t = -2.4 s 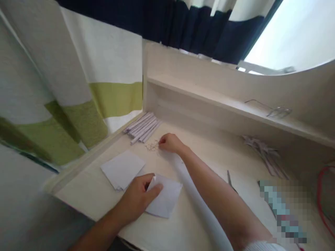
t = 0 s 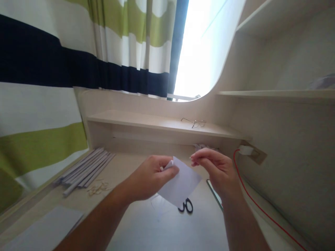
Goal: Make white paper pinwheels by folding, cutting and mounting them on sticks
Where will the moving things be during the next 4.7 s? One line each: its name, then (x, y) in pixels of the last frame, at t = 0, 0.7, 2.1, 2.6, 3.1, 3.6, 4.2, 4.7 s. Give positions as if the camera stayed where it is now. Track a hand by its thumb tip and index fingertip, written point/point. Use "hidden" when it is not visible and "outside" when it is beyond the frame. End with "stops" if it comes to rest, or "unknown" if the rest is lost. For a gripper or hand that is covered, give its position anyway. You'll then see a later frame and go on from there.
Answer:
white paper square with diagonal cuts: (178, 181) (180, 180) (179, 187) (179, 192) (179, 195) (178, 197) (180, 170) (177, 163)
small wooden pin: (191, 159) (181, 162) hidden hidden hidden hidden hidden hidden
left hand: (180, 169)/(178, 180) (178, 167)/(179, 174) (177, 172)/(178, 176) (177, 173)/(179, 176) (177, 174)/(179, 179) (177, 173)/(179, 178) (175, 159)/(173, 158) (173, 154)/(171, 160)
right hand: (196, 158)/(192, 158) (181, 165)/(182, 166) (180, 172)/(179, 176) (182, 173)/(180, 176) (181, 175)/(180, 178) (181, 174)/(180, 178) (191, 157)/(190, 159) (191, 151)/(190, 152)

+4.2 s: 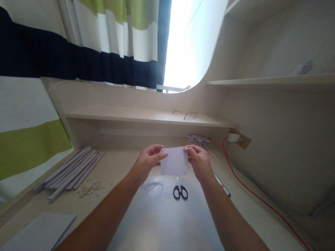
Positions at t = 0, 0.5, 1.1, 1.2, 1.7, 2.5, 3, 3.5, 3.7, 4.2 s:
white paper square with diagonal cuts: (174, 161) (171, 154) (163, 154) (163, 153) (162, 162) (155, 177) (156, 178) (152, 186) (149, 195) (152, 194)
small wooden pin: hidden hidden hidden hidden hidden (171, 158) (170, 158) (168, 163) (167, 167) hidden
left hand: (168, 151)/(166, 150) (166, 146)/(164, 152) (160, 142)/(157, 149) (160, 143)/(157, 151) (163, 155)/(168, 145) (165, 156)/(166, 159) (166, 156)/(164, 160) (167, 158)/(163, 165) (167, 163)/(162, 169) (166, 162)/(163, 161)
right hand: (184, 147)/(183, 149) (184, 141)/(183, 143) (180, 150)/(181, 151) (181, 149)/(181, 154) (175, 156)/(175, 159) (172, 160)/(173, 155) (172, 158)/(173, 158) (171, 164)/(172, 163) (171, 168)/(171, 167) (169, 170)/(167, 167)

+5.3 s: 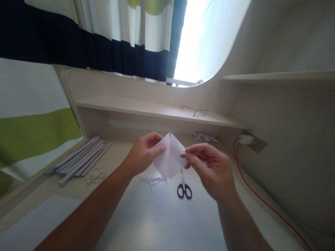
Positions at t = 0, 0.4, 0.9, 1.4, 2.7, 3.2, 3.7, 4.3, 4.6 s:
white paper square with diagonal cuts: (170, 157) (168, 159) (169, 170) (167, 175) (167, 176) (166, 175) (165, 174) (165, 168) (167, 172)
small wooden pin: (184, 154) (184, 155) (184, 155) (183, 156) (179, 160) stops
left hand: (167, 147)/(165, 146) (168, 143)/(165, 141) (173, 152)/(176, 152) (176, 155)/(177, 158) (172, 158)/(176, 159) stops
right hand: (186, 154)/(185, 153) (186, 155)/(186, 155) (185, 157)/(185, 154) (185, 158)/(185, 156) (180, 161)/(179, 159) (180, 160)/(179, 158) (179, 162)/(182, 162) (179, 162)/(179, 161) (177, 164)/(176, 160)

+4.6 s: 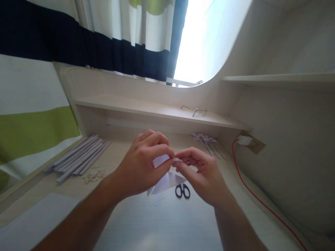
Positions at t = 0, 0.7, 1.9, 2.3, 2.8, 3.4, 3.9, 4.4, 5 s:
white paper square with diagonal cuts: (165, 171) (164, 156) (171, 157) (172, 157) (176, 160) (174, 161) stops
left hand: (171, 157)/(174, 159) (165, 141)/(162, 141) (170, 154)/(174, 152) (175, 158)/(174, 154) (178, 161)/(178, 155) (175, 163)/(180, 158) (175, 164)/(180, 160) (174, 163)/(177, 156) (169, 158)/(171, 151)
right hand: (175, 163)/(174, 160) (178, 159)/(179, 158) (178, 161)/(176, 160) (182, 163)/(179, 161) (184, 165)/(180, 163) (182, 165)/(178, 166) (183, 168)/(178, 166) (184, 166)/(179, 165) (185, 164)/(181, 162)

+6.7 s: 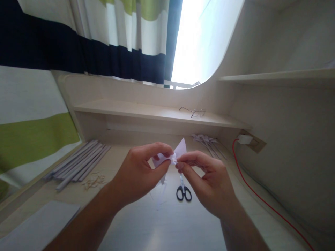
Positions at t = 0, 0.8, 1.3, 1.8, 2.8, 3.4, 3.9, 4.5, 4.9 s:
white paper square with diagonal cuts: (171, 158) (173, 159) (174, 161) (173, 163) (170, 168) (171, 166) (171, 167) (172, 169) (171, 171)
small wooden pin: (176, 161) (177, 162) (176, 164) (176, 165) (178, 164) (178, 164) (178, 166) (176, 169) (175, 170)
left hand: (168, 160)/(174, 159) (169, 164)/(174, 161) (169, 166)/(176, 162) (170, 164)/(176, 163) (168, 165)/(173, 165) (168, 166)/(176, 165) (169, 168)/(177, 167) (169, 170)/(178, 169) (170, 173)/(177, 169)
right hand: (180, 165)/(176, 164) (181, 166)/(178, 165) (181, 168)/(177, 168) (181, 169)/(178, 168) (182, 164)/(183, 164) (182, 165)/(183, 166) (182, 167)/(181, 168) (183, 171)/(179, 173) (181, 173)/(176, 173)

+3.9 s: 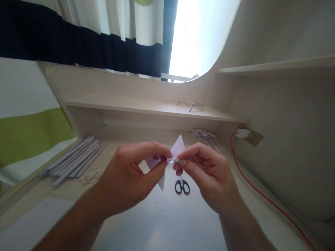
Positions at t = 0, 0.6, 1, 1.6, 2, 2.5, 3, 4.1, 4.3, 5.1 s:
white paper square with diagonal cuts: (169, 161) (169, 163) (168, 165) (166, 163) (163, 162) (164, 148) (167, 148) (165, 155) (166, 156) (168, 154)
small wooden pin: (175, 160) (174, 164) (172, 164) (174, 161) (172, 159) (176, 152) (175, 152) (171, 158) stops
left hand: (166, 162)/(174, 161) (166, 164)/(176, 163) (167, 168)/(174, 163) (167, 160)/(170, 163) (166, 157)/(170, 156) (155, 144)/(153, 137) (154, 141)/(157, 142) (160, 154)/(169, 154) (160, 156)/(167, 154) (165, 154)/(172, 153)
right hand: (180, 161)/(179, 162) (181, 165)/(176, 167) (179, 167)/(174, 168) (177, 163)/(179, 162) (174, 166)/(171, 158) (179, 157)/(175, 152) (178, 154)/(177, 154) (175, 165)/(173, 161) (177, 165)/(174, 161) (179, 167)/(174, 162)

